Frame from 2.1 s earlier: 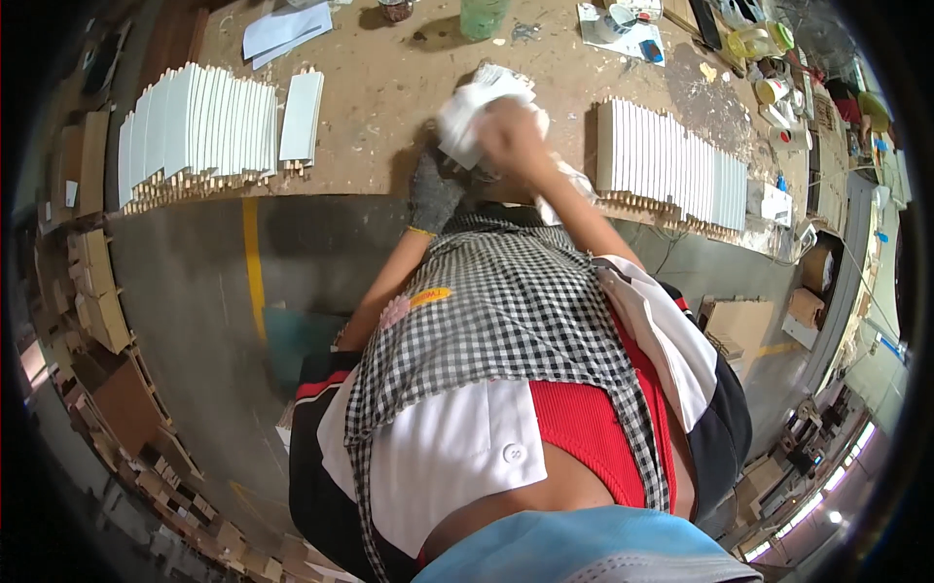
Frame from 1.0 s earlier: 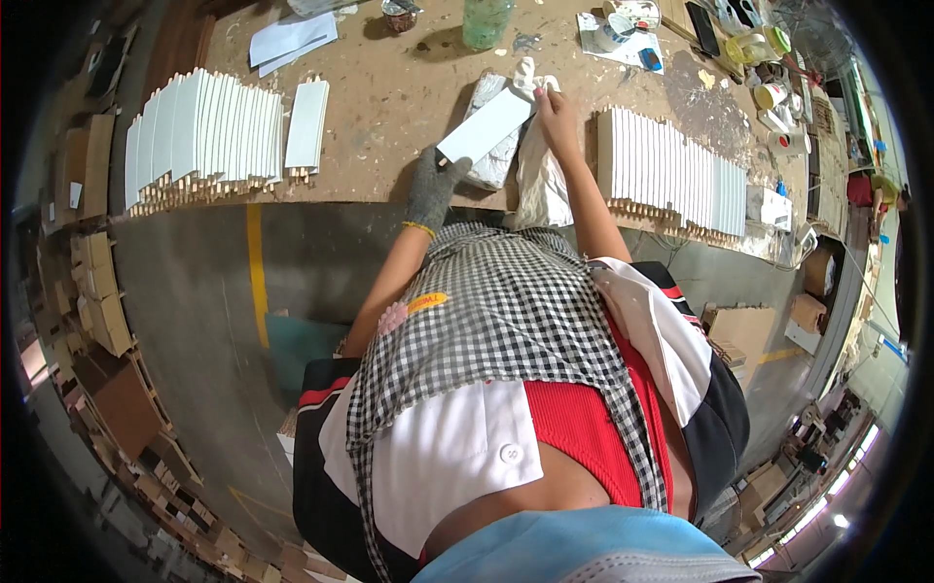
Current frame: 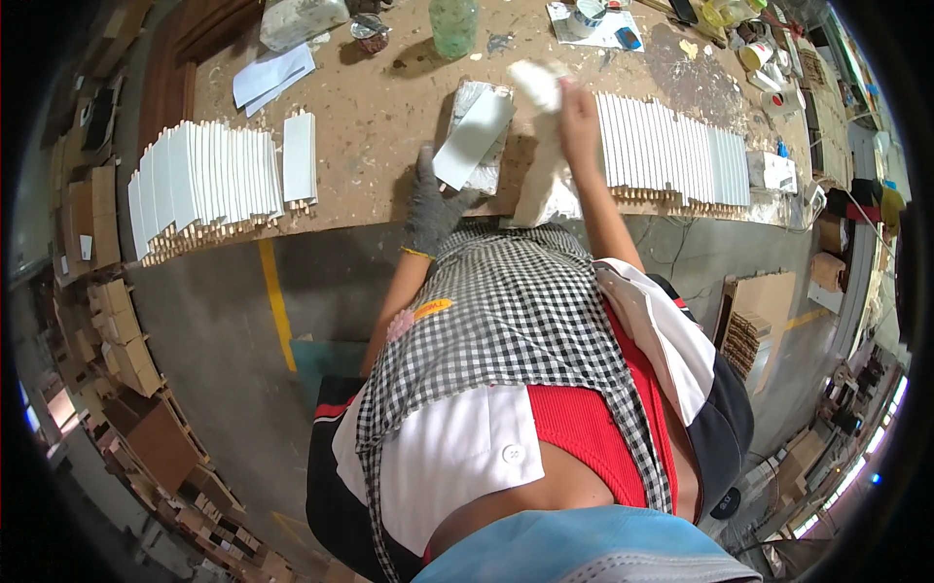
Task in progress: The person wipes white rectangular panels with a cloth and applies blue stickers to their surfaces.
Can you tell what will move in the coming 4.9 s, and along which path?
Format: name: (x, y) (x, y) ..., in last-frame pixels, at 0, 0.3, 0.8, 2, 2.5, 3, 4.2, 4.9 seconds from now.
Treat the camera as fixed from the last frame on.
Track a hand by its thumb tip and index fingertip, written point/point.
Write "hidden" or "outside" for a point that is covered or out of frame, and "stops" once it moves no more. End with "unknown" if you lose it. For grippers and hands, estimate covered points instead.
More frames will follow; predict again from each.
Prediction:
white cloth: (546, 153) (497, 114) (542, 172) (578, 171) (657, 263) (658, 295) (449, 123) (497, 87)
white panel with dowels: (473, 138) (464, 154) (472, 138) (290, 155) stops
white panel with dowels: (566, 138) (566, 138) (566, 138) (566, 138) (566, 138) (550, 137) hidden (429, 139)
green plastic bottle: (452, 25) (452, 25) (452, 25) (452, 25) (452, 25) (452, 25) (452, 25) (426, 28)
left hand: (472, 188)/(434, 143) (471, 186)/(424, 145) (472, 194)/(424, 146) (315, 184)/(279, 180) (559, 158)/(549, 131) (551, 153)/(532, 138) (464, 183)/(426, 143) (467, 181)/(423, 145)
right hand: (561, 90)/(554, 109) (493, 123)/(492, 115) (540, 76)/(541, 77) (631, 144)/(604, 131) (738, 262)/(720, 275) (726, 289)/(708, 288) (465, 161)/(447, 145) (429, 8)/outside

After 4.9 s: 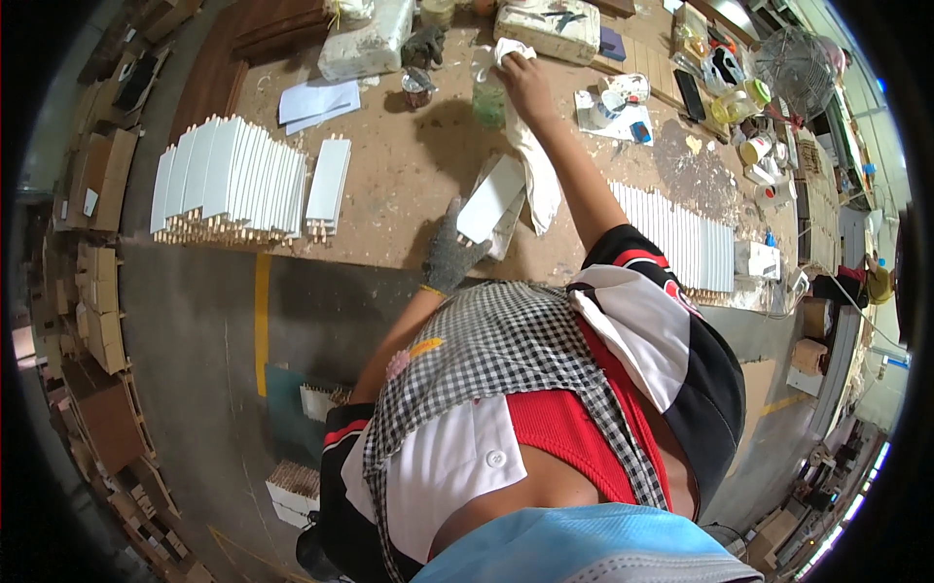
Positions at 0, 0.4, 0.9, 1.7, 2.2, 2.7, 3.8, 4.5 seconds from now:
white cloth: (534, 163) (537, 144) (559, 132) (565, 135) (520, 166) (548, 190) (525, 195) (557, 193)
white panel with dowels: (490, 198) (495, 194) (495, 190) (484, 194) (472, 202) (488, 189) (499, 178) (511, 175)
green plastic bottle: (490, 96) (490, 94) (581, 78) (481, 99) stops
left hand: (492, 244)/(457, 203) (484, 245)/(454, 201) (480, 245)/(451, 200) (484, 241)/(457, 197) (483, 241)/(447, 200) (488, 239)/(455, 194) (486, 236)/(460, 195) (473, 224)/(449, 196)
right hand: (491, 76)/(499, 65) (493, 70)/(506, 55) (589, 100)/(572, 91) (589, 84)/(600, 69) (508, 189)/(513, 174) (567, 159)/(565, 145) (484, 221)/(467, 207) (631, 134)/(643, 129)

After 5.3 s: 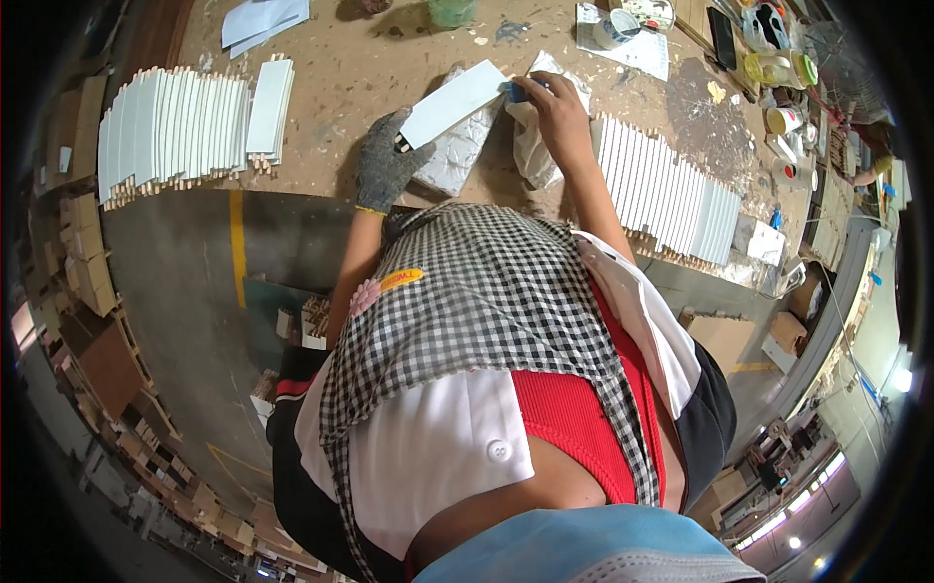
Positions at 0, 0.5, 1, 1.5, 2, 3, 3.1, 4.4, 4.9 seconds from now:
white panel with dowels: (452, 103) (453, 102) (455, 103) (452, 102) (454, 103) (461, 104) (456, 103) (518, 117) (518, 117)
small blue block: (515, 92) (509, 90) (535, 85) (506, 96) (532, 89) (513, 77) (524, 76) (624, 21) (635, 13)
left hand: (434, 148)/(406, 114) (434, 147)/(407, 112) (433, 147)/(406, 110) (432, 147)/(407, 110) (434, 147)/(406, 109) (437, 145)/(410, 107) (435, 144)/(407, 107) (585, 50)/(579, 32) (603, 44)/(590, 26)
right hand: (536, 99)/(520, 77) (533, 100)/(515, 78) (550, 98)/(541, 74) (525, 105)/(509, 83) (551, 93)/(532, 87) (529, 94)/(517, 66) (530, 94)/(521, 63) (662, 57)/(661, 60) (666, 68)/(661, 69)

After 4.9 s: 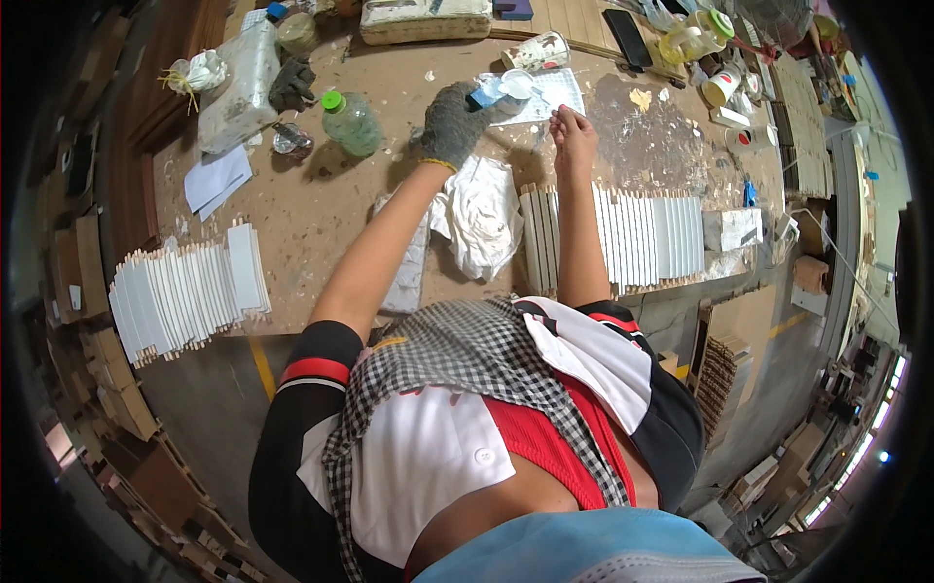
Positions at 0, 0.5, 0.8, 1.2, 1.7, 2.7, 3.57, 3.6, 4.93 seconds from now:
white panel with dowels: (435, 213) (435, 213) (435, 213) (389, 227) (393, 218) stops
small blue block: (486, 95) (466, 109) (443, 202) (545, 123) (512, 140) (411, 233) (416, 226) (418, 224) (340, 311)
left hand: (490, 113)/(474, 98) (473, 129)/(455, 117) (465, 212)/(448, 188) (369, 286)/(336, 264) (377, 270)/(346, 246) (378, 267)/(348, 242) (376, 267)/(346, 240) (376, 267)/(346, 240) (354, 248)/(362, 250)
right hand: (563, 106)/(560, 109) (539, 97)/(549, 93) (469, 195)/(462, 182) (548, 128)/(558, 106) (520, 138)/(529, 121) (454, 214)/(431, 198) (455, 206)/(435, 189) (459, 204)/(439, 187) (397, 276)/(365, 268)

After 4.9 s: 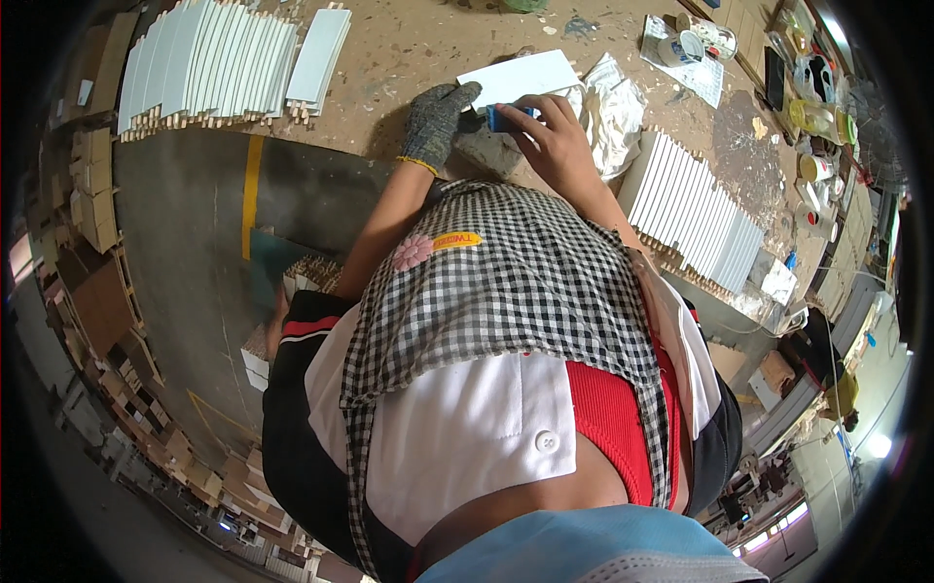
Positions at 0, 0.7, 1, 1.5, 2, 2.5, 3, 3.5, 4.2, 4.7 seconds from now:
white cloth: (610, 117) (610, 117) (610, 117) (610, 117) (610, 117) (617, 110) (587, 76) (622, 74) (678, 133) (585, 95)
white panel with dowels: (518, 79) (504, 65) (501, 97) (499, 100) (497, 101) (505, 100) (518, 107) (557, 95) (546, 79) (547, 91)
small blue block: (505, 118) (555, 98) (627, 88) (614, 79) (712, 93) stops
left hand: (474, 87)/(473, 97) (457, 87)/(459, 91) (444, 115)/(451, 89) (424, 93)/(430, 83) (419, 106)/(421, 99) (459, 125)/(434, 86) (518, 136)/(481, 78) (531, 132)/(493, 81) (506, 133)/(524, 114) (546, 146)/(525, 90)
right hand: (521, 135)/(501, 106) (558, 119)/(564, 90) (618, 100)/(633, 81) (612, 94)/(622, 73) (704, 93)/(717, 94) (594, 120)/(605, 106) (553, 110)/(549, 92) (626, 73)/(630, 82) (702, 125)/(687, 115) (539, 119)/(542, 106)

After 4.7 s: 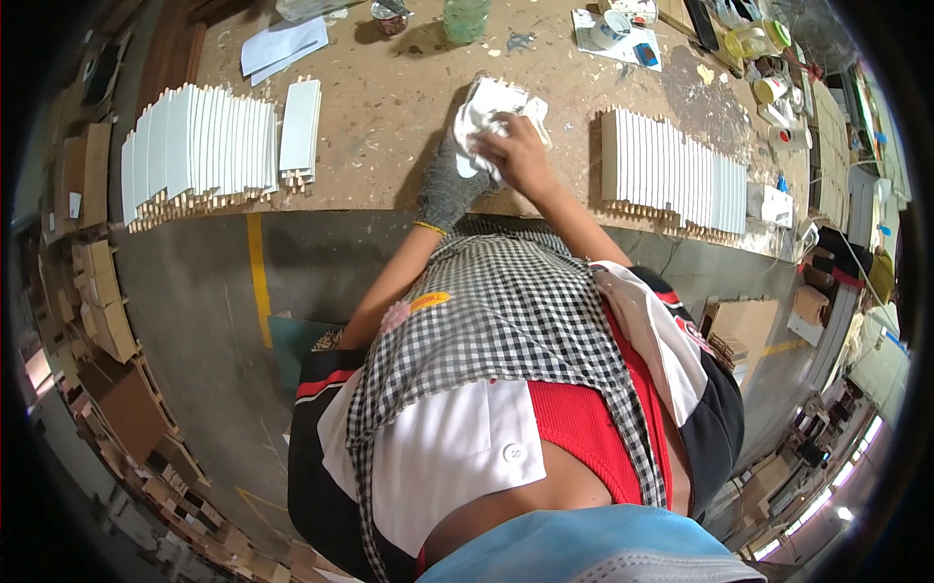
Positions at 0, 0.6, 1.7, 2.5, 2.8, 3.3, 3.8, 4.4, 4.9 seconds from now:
white cloth: (493, 117) (496, 77) (490, 117) (496, 114) (545, 136) (531, 153) (533, 217) stops
white panel with dowels: (471, 122) (478, 132) (463, 155) (460, 132) (343, 110) (294, 115) stops
white panel with dowels: (609, 154) (609, 154) (609, 154) (609, 154) (609, 154) (609, 154) (609, 154) (616, 142) (584, 133)
left hand: (495, 172)/(460, 126) (489, 169)/(452, 126) (483, 171)/(452, 139) (451, 150)/(438, 134) (339, 156)/(323, 139) (315, 142)/(297, 139) (469, 106)/(452, 78) (603, 173)/(579, 160) (557, 152)/(544, 133)
right hand: (477, 150)/(475, 136) (494, 86)/(491, 76) (480, 140)/(472, 132) (505, 72)/(508, 70) (567, 104)/(572, 100) (522, 152)/(535, 130) (546, 226)/(537, 210) (547, 243)/(544, 228) (555, 235)/(548, 223)

